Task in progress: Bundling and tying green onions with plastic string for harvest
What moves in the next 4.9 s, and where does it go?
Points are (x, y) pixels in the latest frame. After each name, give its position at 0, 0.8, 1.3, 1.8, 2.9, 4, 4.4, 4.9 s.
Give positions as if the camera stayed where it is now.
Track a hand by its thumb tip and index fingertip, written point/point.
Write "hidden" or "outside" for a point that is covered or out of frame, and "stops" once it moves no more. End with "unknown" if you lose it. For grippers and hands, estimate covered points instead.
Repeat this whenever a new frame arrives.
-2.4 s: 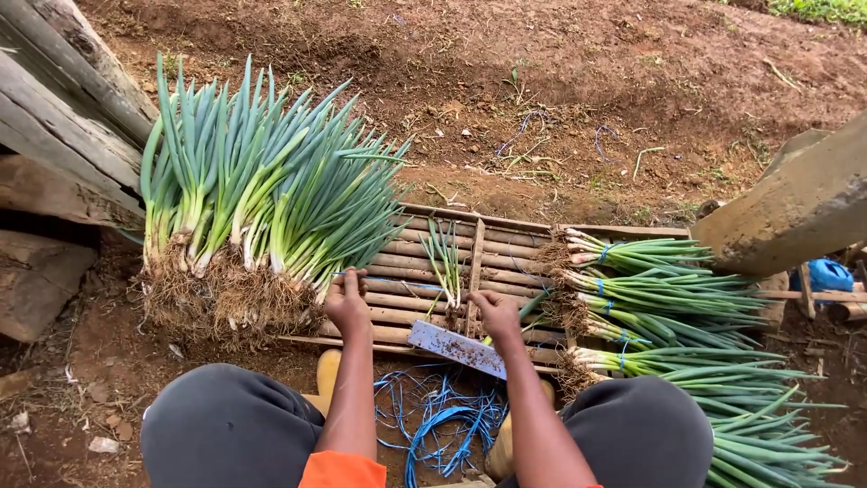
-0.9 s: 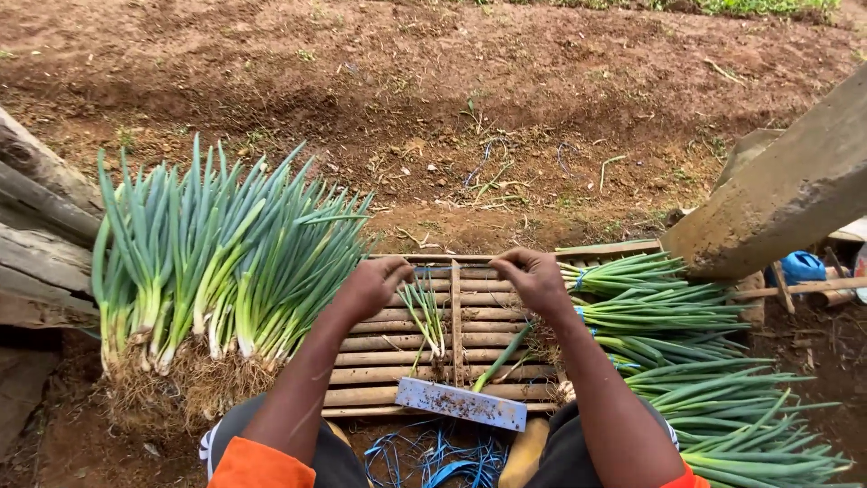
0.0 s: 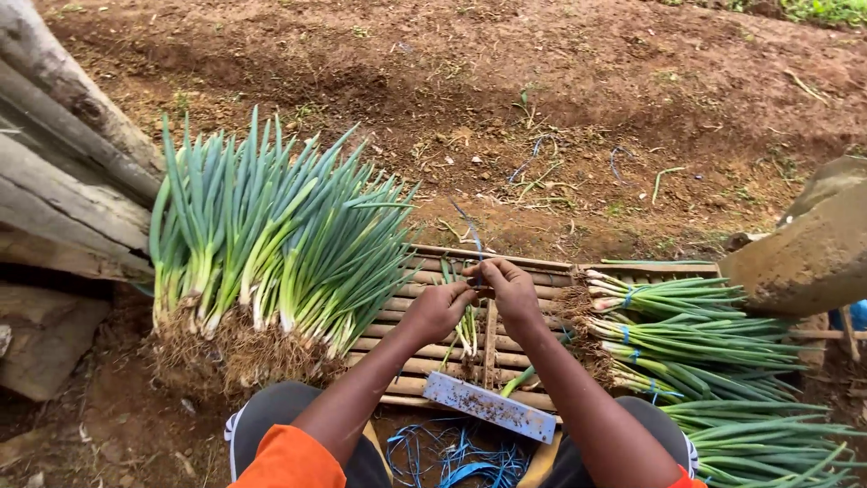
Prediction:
blue plastic string: (478, 255) (517, 241) (542, 243) (544, 245) hidden (498, 246) (500, 245) (509, 242)
bunch of green onions: hidden (310, 277) (296, 270) (297, 264) (461, 245) (483, 235) (483, 233) (493, 237)
left hand: (470, 292)/(475, 299) (306, 317)/(291, 309) (298, 320)/(282, 311) (315, 300)/(298, 307) (471, 325)/(468, 322) (247, 297)/(245, 297) (242, 276)/(244, 286) (277, 271)/(268, 269)
right hand: (483, 262)/(472, 266) (517, 235)/(510, 239) (545, 245)/(537, 248) (547, 246)/(538, 249) (466, 295)/(457, 306) (461, 288)/(473, 300) (461, 285)/(474, 297) (467, 284)/(477, 295)

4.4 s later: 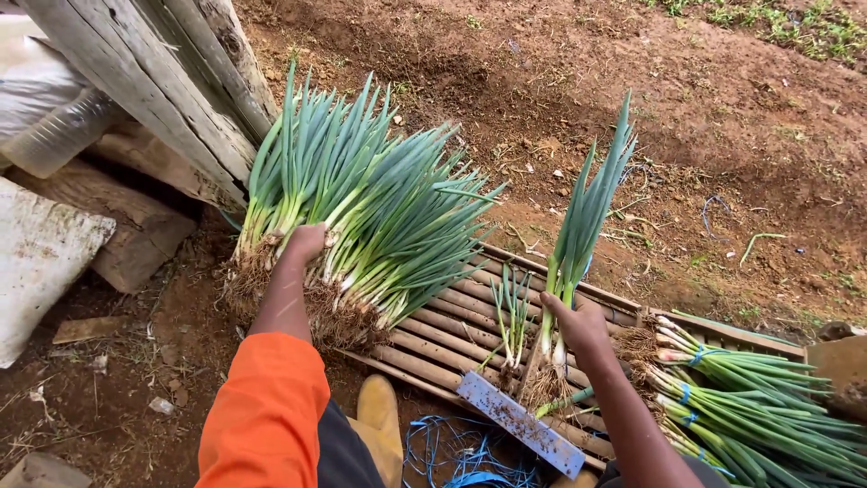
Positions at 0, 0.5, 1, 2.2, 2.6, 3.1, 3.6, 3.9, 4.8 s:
blue plastic string: (587, 271) (606, 272) (641, 278) (598, 251) (617, 266) (609, 266) (615, 267) (610, 270) hidden
bunch of green onions: (570, 255) (588, 262) (624, 254) (573, 234) (574, 240) (579, 235) (578, 238) (588, 242) (548, 227)
left hand: (328, 234)/(324, 244) (370, 239)/(359, 234) (503, 272)/(496, 248) (566, 290)/(553, 271) (588, 295)/(560, 272) (593, 307)/(578, 291) (605, 325)/(574, 284) (595, 345)/(576, 301) (583, 286)/(550, 254)
right hand: (536, 300)/(544, 316) (549, 301)/(555, 315) (582, 291)/(581, 298) (566, 299)/(568, 279) (573, 303)/(558, 280) (584, 304)/(560, 291) (585, 300)/(562, 281) (579, 300)/(571, 277) (544, 324)/(564, 287)

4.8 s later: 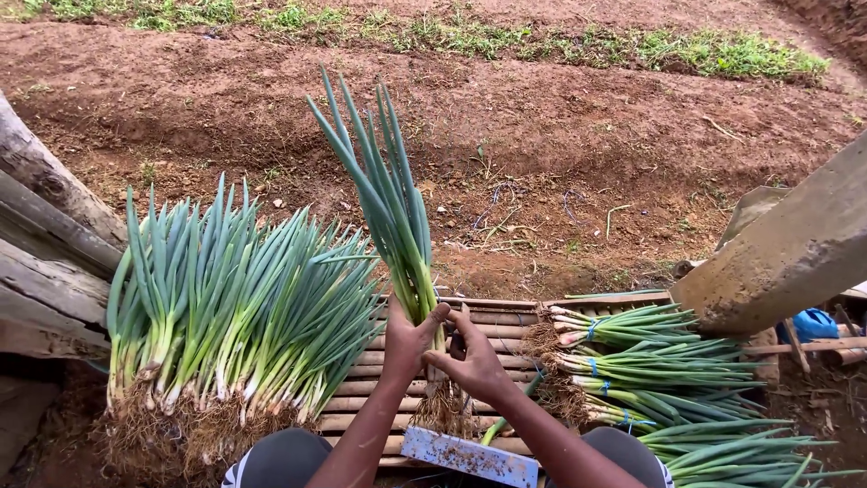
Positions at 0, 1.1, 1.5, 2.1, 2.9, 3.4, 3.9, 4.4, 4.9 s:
blue plastic string: hidden hidden hidden (467, 332) (426, 341) (430, 331) (434, 320) (462, 327) (486, 334)
bunch of green onions: (406, 264) (429, 263) (439, 267) (436, 274) (381, 261) (386, 262) (371, 265) (333, 268) (357, 263)
left hand: (446, 305)/(419, 286) (438, 312)/(440, 296) (420, 296)/(441, 287) (460, 315)/(445, 303) (418, 290)/(398, 283) (421, 294)/(404, 283) (403, 287)/(385, 280) (365, 281)/(351, 275) (383, 301)/(380, 291)
right hand: (425, 352)/(439, 311) (449, 343)/(440, 306) (459, 349)/(449, 301) (452, 341)/(461, 297) (433, 345)/(425, 340) (425, 351)/(419, 350) (434, 346)/(431, 351) (437, 464)/(434, 475) (472, 449)/(466, 431)

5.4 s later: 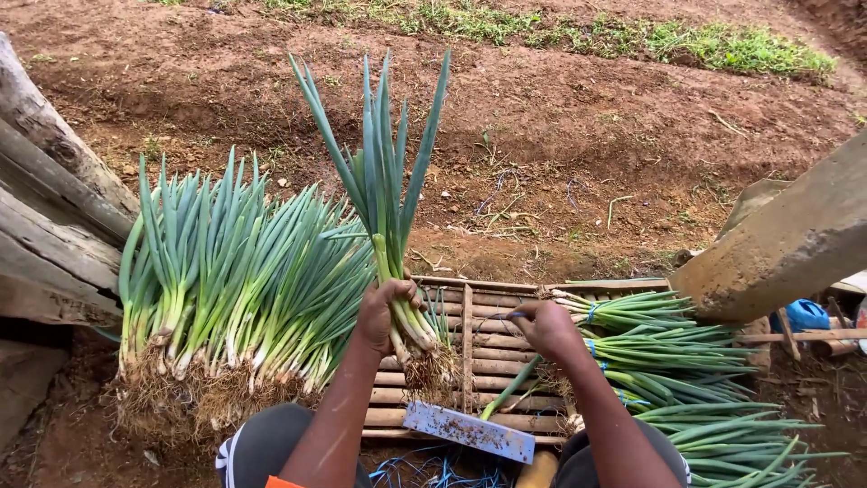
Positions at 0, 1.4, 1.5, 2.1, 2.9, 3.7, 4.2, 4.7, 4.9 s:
blue plastic string: (512, 316) (443, 305) (441, 303) (449, 304) (460, 322) (460, 308) (424, 275) (473, 328) (456, 307)
bunch of green onions: (387, 244) (462, 264) (466, 263) (462, 255) (493, 272) (480, 272) (539, 303) (531, 288) (505, 274)
left hand: (408, 286)/(407, 275) (459, 294)/(457, 279) (459, 295)/(464, 281) (437, 285)/(463, 299) (460, 298)/(480, 321) (460, 310)/(450, 316) (472, 342)/(470, 344) (476, 328)/(468, 308) (467, 314)/(452, 297)
right hand: (512, 324)/(507, 324) (461, 315)/(465, 317) (460, 316)/(465, 319) (471, 310)/(468, 314) (480, 315)/(469, 305) (501, 293)/(498, 287) (450, 312)/(451, 296) (472, 282)/(470, 282) (461, 287)/(462, 290)

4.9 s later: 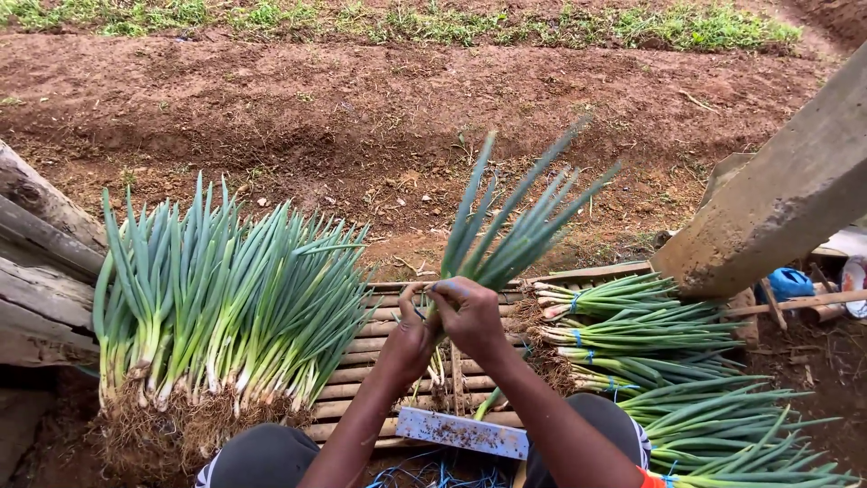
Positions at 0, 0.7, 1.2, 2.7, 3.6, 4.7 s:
blue plastic string: (425, 312) (429, 326) (413, 308) (417, 314) (447, 324) (444, 322)
bunch of green onions: (471, 274) (411, 265) (409, 264) (422, 261) (467, 276) (443, 289)
left hand: (437, 318)/(422, 302) (387, 292)/(408, 306) (383, 291)/(409, 306) (392, 282)/(415, 315) (431, 305)/(440, 293) (431, 308)/(427, 322)
right hand: (428, 291)/(429, 294) (415, 319)/(410, 315) (413, 315)/(406, 315) (443, 307)/(434, 312) (450, 304)/(439, 303) (462, 305)/(445, 309)

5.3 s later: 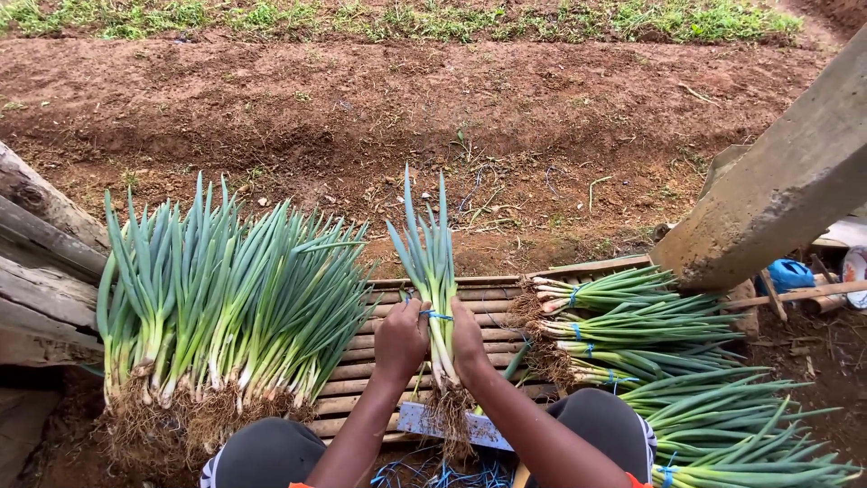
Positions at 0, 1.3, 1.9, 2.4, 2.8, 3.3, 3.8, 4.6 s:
bunch of green onions: (436, 296) (410, 283) (422, 285) (425, 293) (429, 291) (425, 289) (429, 287) (434, 278)
left hand: (430, 305)/(422, 318) (444, 304)/(422, 311) (439, 302)/(436, 300) (454, 316)/(449, 312) (439, 307)/(437, 308) (438, 303)/(433, 303) (434, 313)/(431, 317) (438, 297)/(445, 304)
right hand: (451, 290)/(454, 300) (427, 310)/(417, 305) (433, 308)/(425, 303) (437, 316)/(427, 312) (439, 318)/(436, 312) (440, 317)/(437, 309) (443, 315)/(436, 304) (435, 315)/(440, 310)

